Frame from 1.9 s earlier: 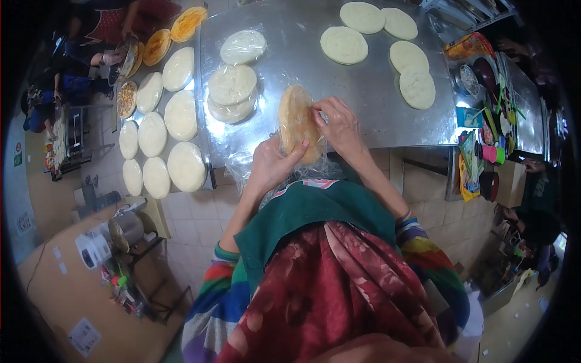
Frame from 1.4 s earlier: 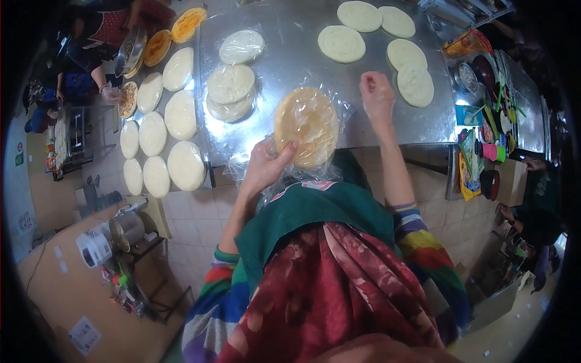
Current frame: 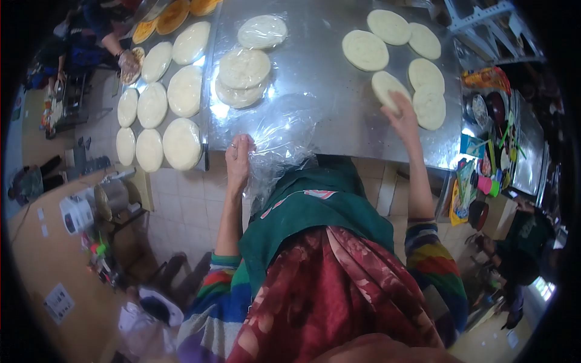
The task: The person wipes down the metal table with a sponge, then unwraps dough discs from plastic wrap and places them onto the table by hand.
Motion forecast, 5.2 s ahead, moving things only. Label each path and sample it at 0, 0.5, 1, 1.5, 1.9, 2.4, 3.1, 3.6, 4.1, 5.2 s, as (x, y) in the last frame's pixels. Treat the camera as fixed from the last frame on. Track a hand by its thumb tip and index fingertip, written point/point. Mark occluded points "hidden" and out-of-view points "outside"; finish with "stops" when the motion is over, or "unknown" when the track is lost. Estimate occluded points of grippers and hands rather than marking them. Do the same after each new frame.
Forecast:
pale dough disc: (244, 68) (235, 69) (260, 53) (290, 99) (296, 114) (309, 85) (305, 125) (310, 129) (319, 128) (317, 124)
bunch of clear plastic wrap: (277, 156) (249, 170) (248, 173) (284, 166) (277, 172) (277, 166) (292, 184) (291, 188) (291, 186) (289, 177)
left hand: (243, 137)/(253, 141) (231, 170)/(225, 170) (230, 163)/(233, 155) (278, 130)/(280, 122) (277, 141)/(278, 131) (266, 140)/(281, 124) (296, 160)/(296, 146) (299, 164)/(296, 153) (299, 162)/(299, 151) (287, 143)/(288, 137)
right hand: (384, 106)/(389, 93) (272, 71)/(245, 64) (300, 60)/(292, 56) (328, 118)/(320, 104) (362, 95)/(365, 85) (350, 84)/(354, 70) (324, 104)/(329, 82) (339, 96)/(341, 89) (357, 76)/(361, 72) (380, 89)/(374, 85)

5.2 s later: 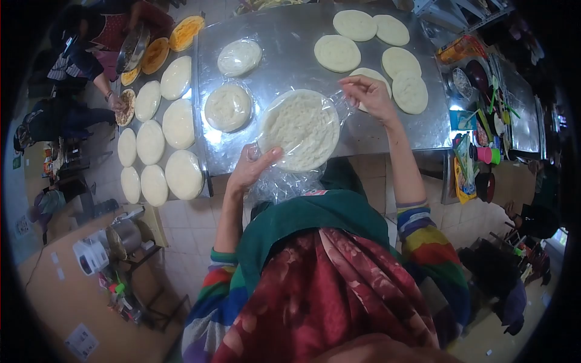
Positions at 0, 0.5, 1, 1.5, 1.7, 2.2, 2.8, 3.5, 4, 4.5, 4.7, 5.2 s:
pale dough disc: (300, 130) (294, 136) (288, 138) (295, 108) (297, 89) (271, 23) stops
pale dough disc: (240, 57) (240, 57) (240, 57) (240, 57) (240, 57) (240, 57) (240, 49) (252, 120) (267, 132) (276, 136) (292, 139) (285, 111)
bunch of clear plastic wrap: (283, 183) (273, 189) (270, 187) (277, 151) (281, 142) (271, 144) (259, 156) (263, 181) (270, 195) (271, 196) (278, 198) (281, 174)
left hand: (275, 151)/(276, 147) (270, 158)/(272, 155) (262, 156)/(264, 140) (254, 126)/(259, 119) (260, 124)/(266, 120) (255, 142)/(256, 151) (244, 157)/(243, 146) (234, 147)/(244, 130) (261, 166)/(264, 153) (269, 167)/(269, 159) (277, 170)/(276, 161) (261, 135)/(269, 130)
right hand: (351, 84)/(345, 81) (320, 99)/(309, 96) (305, 126)/(299, 118) (306, 89)/(298, 92) (306, 69)/(300, 73) (263, 49)/(256, 39) (254, 32)/(250, 33) (287, 149)/(268, 137) (259, 129)/(252, 115) (266, 116)/(262, 107) (281, 79)/(281, 74) (315, 56)/(315, 57)

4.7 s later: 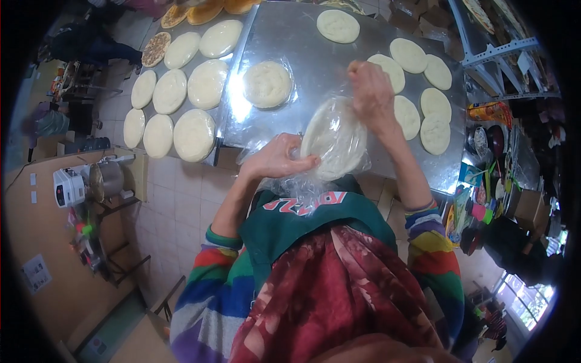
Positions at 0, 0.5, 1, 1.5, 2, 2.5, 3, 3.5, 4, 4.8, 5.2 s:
pale dough disc: (334, 138) (331, 110) (330, 107) (323, 110) (327, 96) (330, 54) stops
cream dough disc: (268, 84) (268, 84) (268, 84) (268, 84) (268, 84) (266, 85) (279, 70) (297, 92) (307, 110) (319, 108) (324, 115)
bunch of clear plastic wrap: (304, 189) (311, 166) (318, 158) (313, 155) (305, 147) (283, 165) (271, 162) (293, 161) (289, 174) (299, 172) (303, 174)
left hand: (315, 161)/(312, 153) (308, 123)/(311, 121) (316, 119)/(316, 125) (312, 123)/(309, 127) (280, 120)/(285, 117) (258, 151)/(264, 161) (254, 159)/(254, 153) (286, 130)/(286, 125) (285, 141)/(289, 133) (305, 140)/(302, 143) (311, 145)/(307, 146)
right hand: (349, 80)/(351, 75) (383, 73)/(382, 73) (413, 61)/(411, 60) (347, 80)/(333, 82) (347, 77)/(336, 78) (292, 94)/(280, 73) (293, 63)/(283, 61) (340, 86)/(311, 84) (314, 83)/(318, 51) (327, 91)/(331, 70) (338, 86)/(340, 78)

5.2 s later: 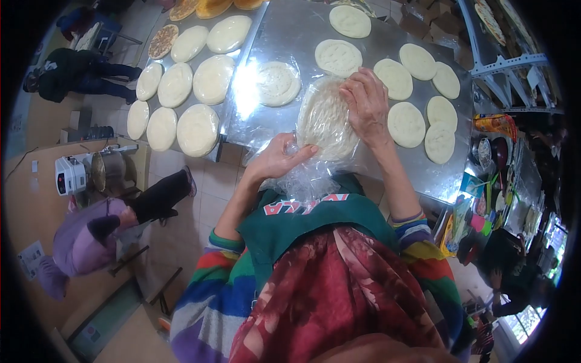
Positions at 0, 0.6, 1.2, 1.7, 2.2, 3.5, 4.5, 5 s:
cream dough disc: (329, 120) (336, 122) (328, 122) (331, 121) (355, 76) hidden (343, 87) (343, 87)
pale dough disc: (277, 83) (277, 83) (277, 83) (277, 83) (277, 83) (317, 100) (317, 127) (316, 130)
bunch of clear plastic wrap: (304, 179) (305, 176) (301, 171) (298, 167) (286, 170) (294, 169) (301, 176) (302, 176)
left hand: (314, 151)/(310, 150) (313, 145)/(312, 144) (301, 151)/(301, 140) (302, 128)/(300, 132) (268, 140)/(279, 145) (292, 140)/(293, 124) (309, 156)/(304, 146) (305, 153)/(301, 147)
right hand: (345, 92)/(347, 85) (385, 72)/(385, 68) (391, 88)/(384, 79) (345, 98)/(334, 95) (366, 88)/(366, 77) (363, 89)/(349, 84) (337, 105)/(340, 101) (344, 101)/(345, 97)

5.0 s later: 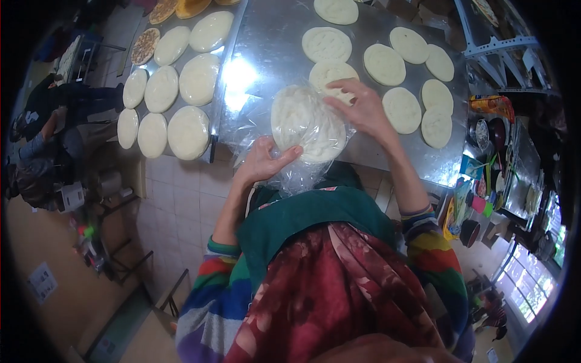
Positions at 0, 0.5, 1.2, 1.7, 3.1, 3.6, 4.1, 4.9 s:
pale dough disc: (309, 124) (317, 118) (312, 122) (321, 133) (282, 94) stops
bunch of clear plastic wrap: (298, 175) (301, 176) (295, 178) (277, 173) (252, 188) (249, 175) (271, 122) (243, 185)
left hand: (299, 151)/(294, 144) (301, 152)/(295, 145) (299, 153)/(295, 139) (283, 132)/(285, 123) (224, 179)/(234, 179) (213, 151)/(228, 147) (217, 108)/(234, 88) (225, 165)/(224, 174)
right hand: (336, 93)/(337, 88) (354, 77)/(354, 73) (328, 100)/(316, 95) (335, 122)/(324, 114) (285, 127)/(280, 127) (362, 109)/(363, 102) (325, 122)/(291, 127) (281, 83)/(292, 69)

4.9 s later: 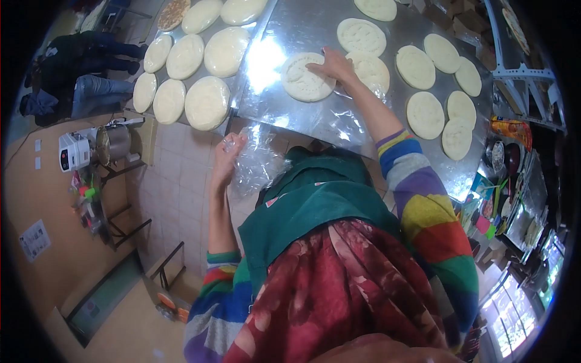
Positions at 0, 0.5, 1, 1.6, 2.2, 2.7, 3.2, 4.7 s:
pale dough disc: (309, 76) (311, 80) (311, 80) (311, 80) (311, 80) (311, 80) (311, 80) (377, 122)
bunch of clear plastic wrap: (259, 161) (275, 155) (305, 144) (382, 167) (412, 181) (347, 189) (327, 159) (339, 181)
left hand: (243, 137)/(241, 146) (256, 136)/(259, 126) (301, 110)/(302, 109) (393, 138)/(390, 130) (427, 158)/(423, 153) (350, 166)/(344, 157) (339, 136)/(337, 132) (327, 155)/(324, 156)
right hand: (312, 65)/(324, 54) (403, 78)/(413, 68) (455, 178)/(466, 182) (463, 182)/(471, 183) (464, 173)/(461, 167) (388, 146)/(389, 144) (348, 144)/(347, 143) (393, 142)/(387, 122)

